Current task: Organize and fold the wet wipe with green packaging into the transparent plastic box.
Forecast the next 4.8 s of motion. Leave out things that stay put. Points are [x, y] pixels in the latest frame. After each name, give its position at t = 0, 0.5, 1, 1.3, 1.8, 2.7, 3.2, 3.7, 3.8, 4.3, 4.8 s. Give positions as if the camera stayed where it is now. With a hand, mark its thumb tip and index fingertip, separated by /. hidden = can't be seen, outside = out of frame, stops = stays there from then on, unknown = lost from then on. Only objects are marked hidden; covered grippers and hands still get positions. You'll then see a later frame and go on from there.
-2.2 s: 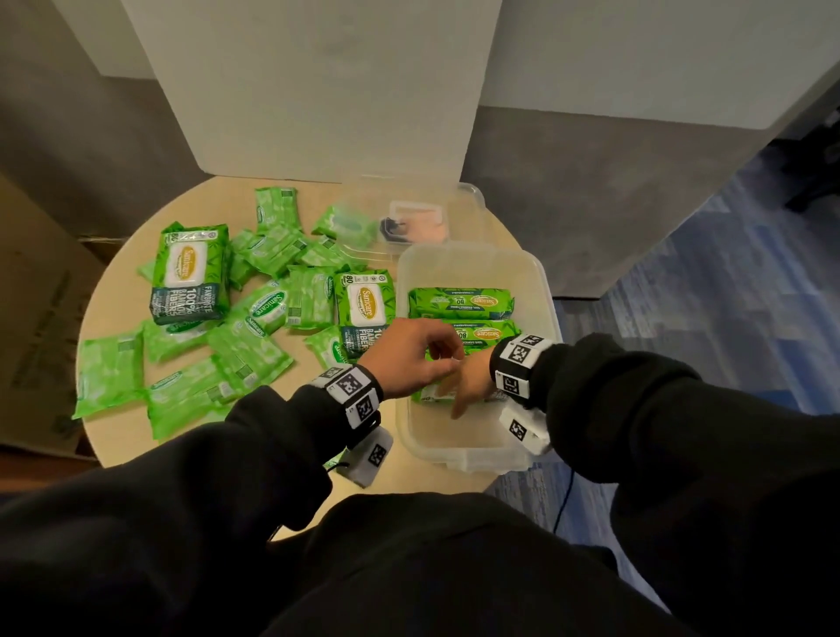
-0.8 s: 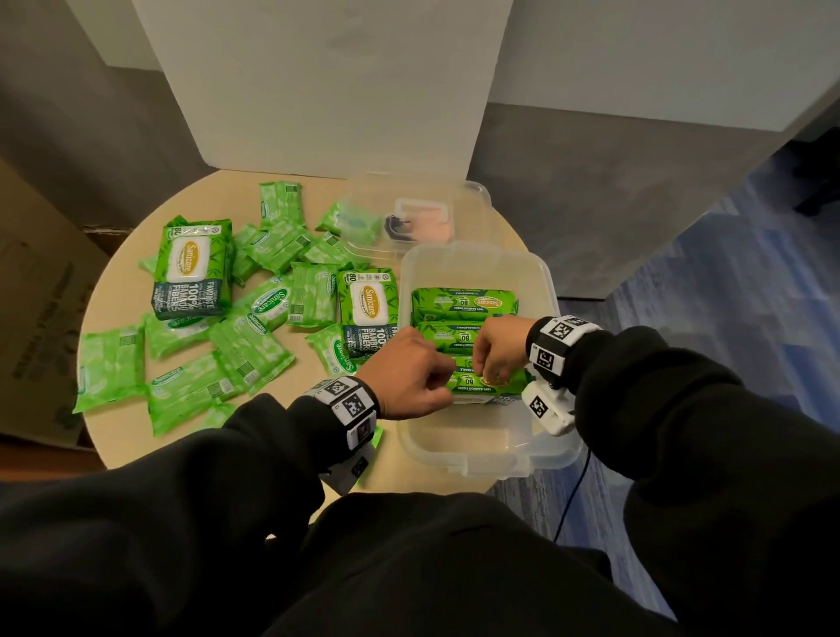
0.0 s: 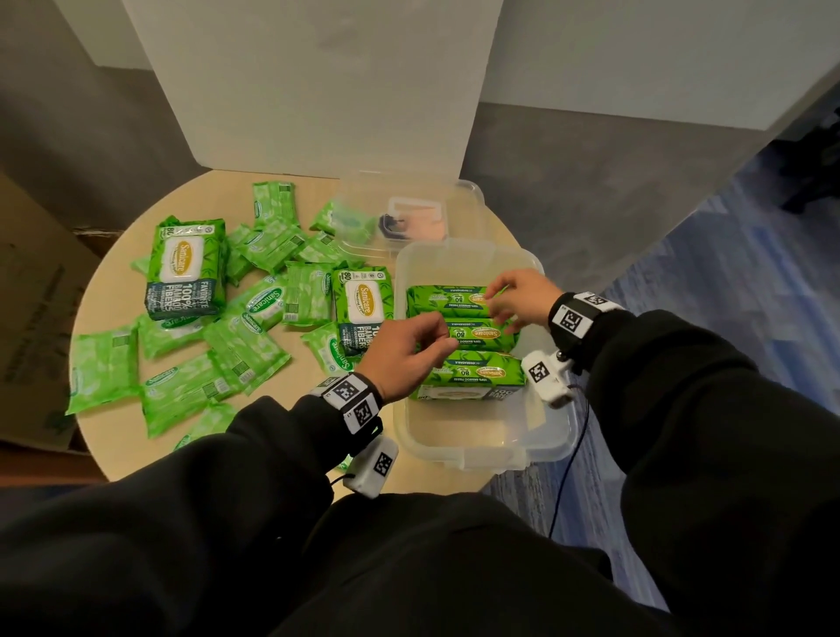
large green wipes pack with white lid: [470, 374] [470, 374] [470, 374] [470, 374] [470, 374] [470, 374] [468, 377] [448, 369] [448, 367] [448, 362] [462, 366]
large green wipes pack with white lid: [472, 335] [467, 334] [445, 331] [443, 314] [471, 269] [493, 308] [469, 332] stops
left hand: [454, 339]/[442, 349] [454, 344]/[441, 354] [390, 305]/[383, 299] [409, 291]/[394, 282] [472, 294]/[455, 260] [467, 322]/[463, 299] [450, 361]/[439, 366] [405, 335]/[385, 311] [409, 337]/[394, 319] [404, 342]/[392, 325] [333, 310]/[324, 307]
right hand: [493, 308]/[489, 302] [492, 336]/[485, 315] [455, 348]/[464, 322] [458, 339]/[459, 314] [498, 281]/[488, 256] [521, 310]/[509, 280] [481, 349]/[477, 359] [421, 428]/[435, 407] [425, 418]/[437, 400] [435, 405]/[437, 394] [404, 327]/[420, 341]

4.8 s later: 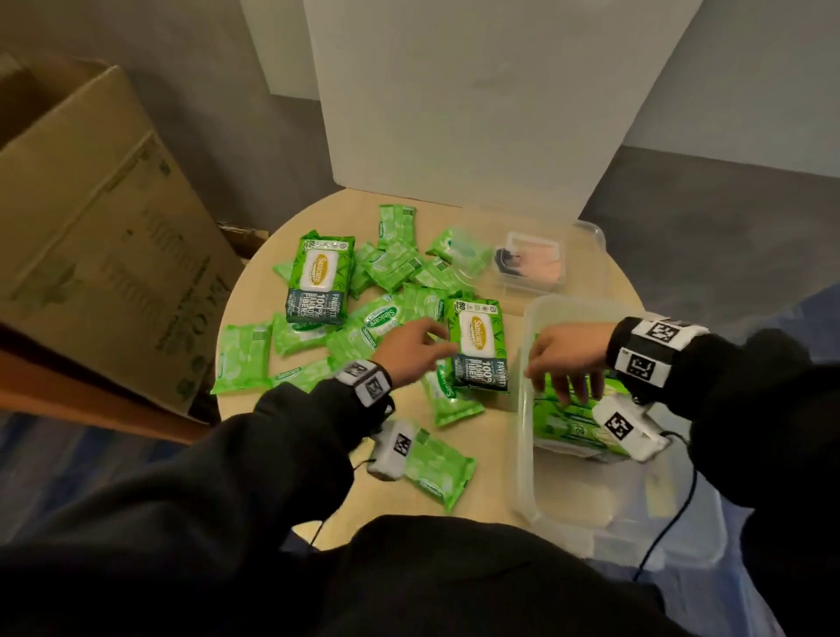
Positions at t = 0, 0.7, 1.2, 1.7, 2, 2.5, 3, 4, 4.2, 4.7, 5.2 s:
large green wipes pack with white lid: [320, 280] [319, 277] [319, 293] [396, 322] [453, 358] [612, 346] [610, 449] [583, 474] [587, 465] stops
large green wipes pack with white lid: [478, 341] [478, 341] [478, 341] [478, 341] [478, 341] [478, 341] [478, 341] [478, 341] [478, 341] [487, 344] [446, 371]
left hand: [460, 345]/[448, 339] [319, 285]/[299, 291] [312, 305]/[308, 303] [359, 343]/[377, 298] [420, 367]/[447, 323] [587, 357]/[612, 294] [593, 465]/[603, 402] [485, 338]/[474, 332] [465, 338]/[435, 338] [482, 358]/[464, 356] [434, 363]/[425, 368]
right hand: [532, 375]/[546, 391] [353, 312]/[362, 308] [323, 314]/[330, 324] [421, 343]/[456, 266] [466, 396]/[481, 335] [634, 395]/[631, 332] [639, 487]/[633, 428] [576, 460]/[609, 450] [579, 382]/[594, 391] [537, 417]/[545, 424] [544, 407]/[546, 410]

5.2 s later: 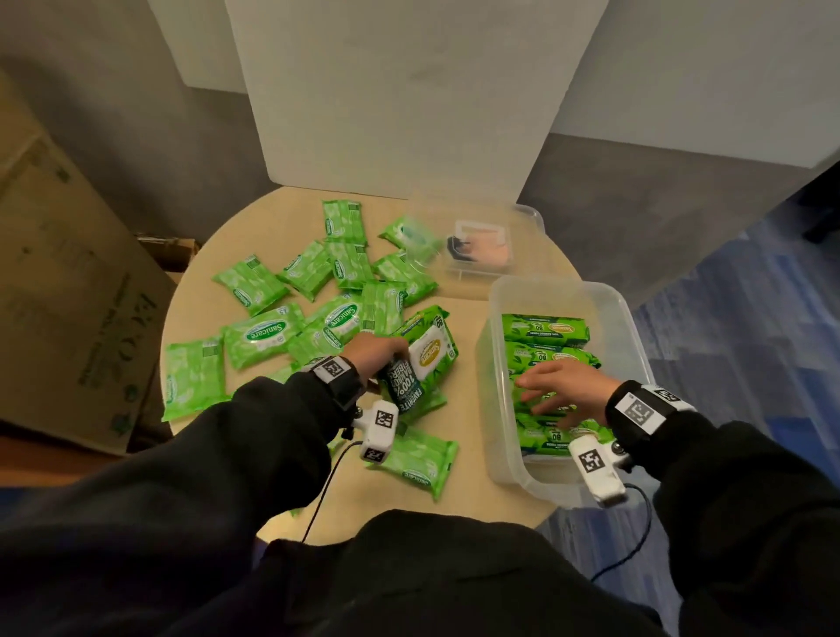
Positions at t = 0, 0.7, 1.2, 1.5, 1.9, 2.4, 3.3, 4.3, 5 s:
large green wipes pack with white lid: [420, 360] [637, 440] [652, 464] [655, 471] [620, 472] [609, 471] [581, 471] [548, 454] [548, 454]
left hand: [406, 354]/[398, 360] [594, 400]/[557, 395] [593, 464]/[591, 419] [588, 475]/[550, 437] [551, 479]/[528, 442] [562, 456]/[561, 455] [554, 460]/[541, 468] [546, 378]/[553, 382] [543, 363]/[529, 367]
right hand: [517, 381]/[518, 383] [636, 331]/[616, 362] [622, 394]/[611, 395] [610, 422]/[595, 411] [587, 453]/[582, 435] [593, 462]/[609, 460] [575, 469]/[588, 469] [544, 397]/[557, 381] [512, 369]/[509, 345]

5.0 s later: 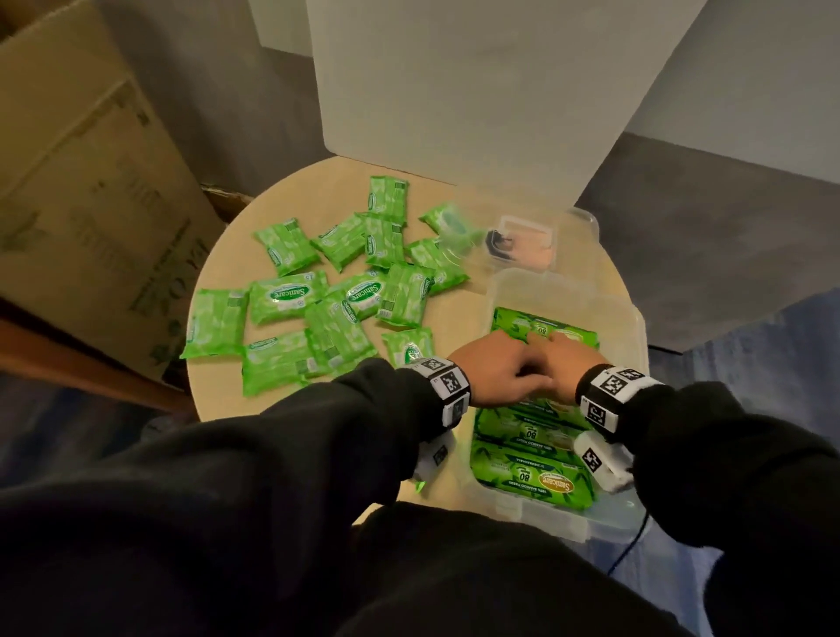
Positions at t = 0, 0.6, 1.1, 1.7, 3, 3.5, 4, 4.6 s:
small light green wipes packet: hidden [298, 424] [298, 424] [316, 401] [320, 333] [305, 249] [340, 329] [299, 304]
small light green wipes packet: [408, 450] [408, 450] [408, 450] [406, 425] [350, 339] [372, 337] [369, 348] [361, 342]
left hand: [550, 380]/[536, 382] [324, 332]/[318, 333] [289, 396]/[314, 363] [300, 405]/[331, 366] [323, 278]/[349, 309] [300, 263]/[306, 240] [306, 294]/[321, 278] [293, 300]/[304, 293]
right hand: [520, 380]/[525, 354] [465, 372]/[486, 371] [375, 389]/[392, 371] [381, 429]/[416, 398] [313, 277]/[319, 293] [364, 312]/[349, 316] [354, 299]/[338, 303] [335, 306]/[347, 317]

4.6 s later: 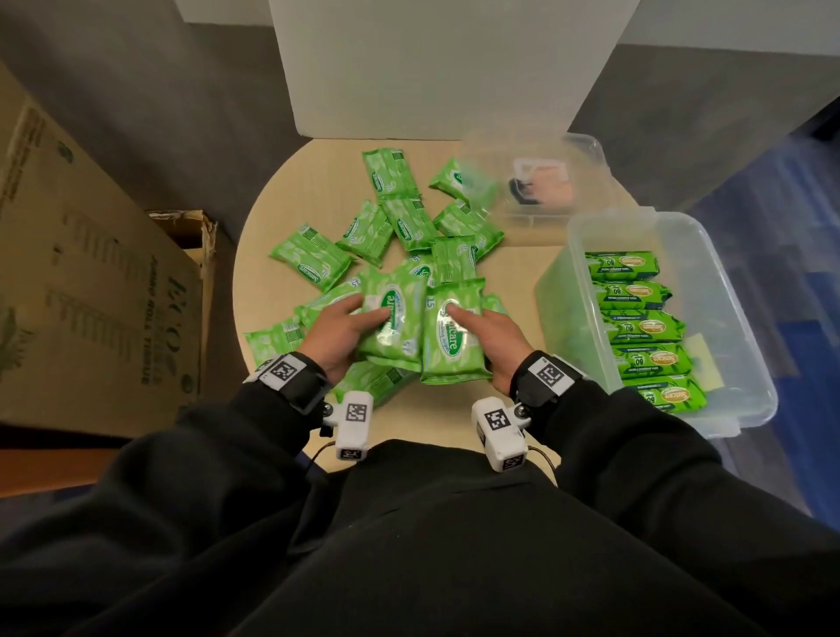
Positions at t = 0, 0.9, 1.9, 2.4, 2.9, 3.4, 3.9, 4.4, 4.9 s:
small light green wipes packet: [392, 317] [458, 381] [453, 406] [460, 397] [463, 393] [458, 389] [462, 398] stops
small light green wipes packet: [453, 332] [461, 402] [449, 423] hidden hidden hidden hidden hidden hidden
small light green wipes packet: [373, 381] [373, 381] [373, 381] [373, 381] [373, 381] [373, 381] [383, 370] [462, 344] [467, 351]
left hand: [389, 315]/[388, 303] [441, 403]/[458, 330] [440, 416]/[435, 388] [438, 425]/[447, 360] [435, 422]/[445, 360] [416, 362]/[404, 326] [379, 374]/[357, 369] [438, 357]/[432, 311] [440, 356]/[427, 327]
right hand: [441, 307]/[441, 313] [450, 403]/[456, 368] [461, 420]/[471, 399] [468, 404]/[465, 359] [460, 397]/[461, 360] [458, 395]/[465, 348] [426, 344]/[437, 349] [486, 345]/[479, 330] [490, 342]/[497, 334]

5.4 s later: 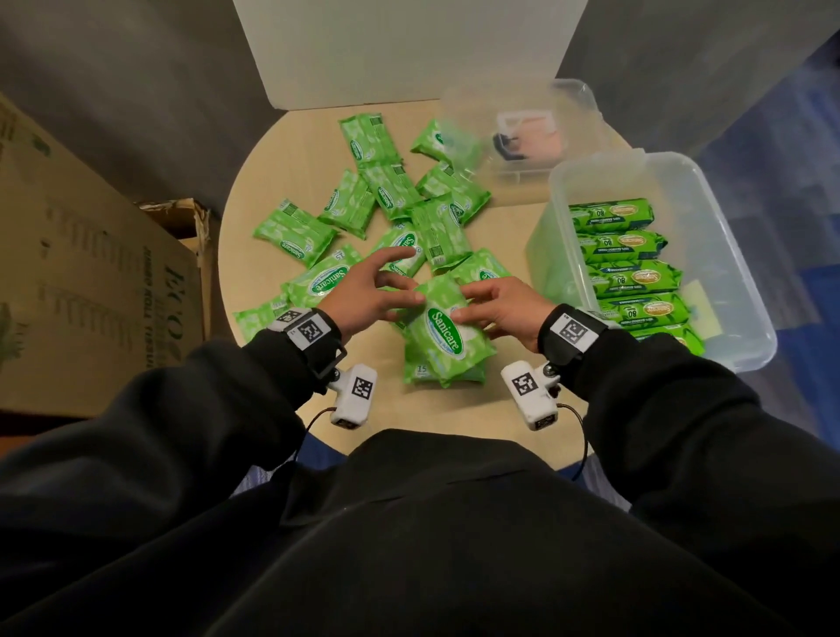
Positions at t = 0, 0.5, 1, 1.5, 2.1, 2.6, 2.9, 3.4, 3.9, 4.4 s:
small light green wipes packet: [445, 330] [445, 349] [446, 354] [448, 351] [448, 351] [449, 356] [443, 359] stops
small light green wipes packet: [261, 319] [261, 319] [261, 319] [261, 319] [261, 319] [261, 319] [261, 319] [308, 361] [291, 222] [432, 261]
small light green wipes packet: [398, 294] [398, 294] [398, 294] [398, 294] [398, 294] [398, 294] [398, 294] [387, 294] [432, 241] [478, 263]
left hand: [423, 300]/[418, 259] [410, 345]/[401, 339] [411, 353]/[401, 347] [438, 395]/[443, 312] [436, 386]/[441, 328] [438, 403]/[444, 321] [334, 296]/[320, 270] [332, 346]/[288, 340] [330, 231]/[303, 223] [421, 271]/[423, 251]
right hand: [454, 316]/[453, 301] [466, 340]/[479, 320] [471, 349]/[479, 326] [450, 393]/[454, 325] [448, 383]/[455, 329] [451, 396]/[458, 328] [432, 318]/[450, 285] [395, 330]/[415, 274] [459, 226]/[419, 251] [461, 290]/[460, 274]

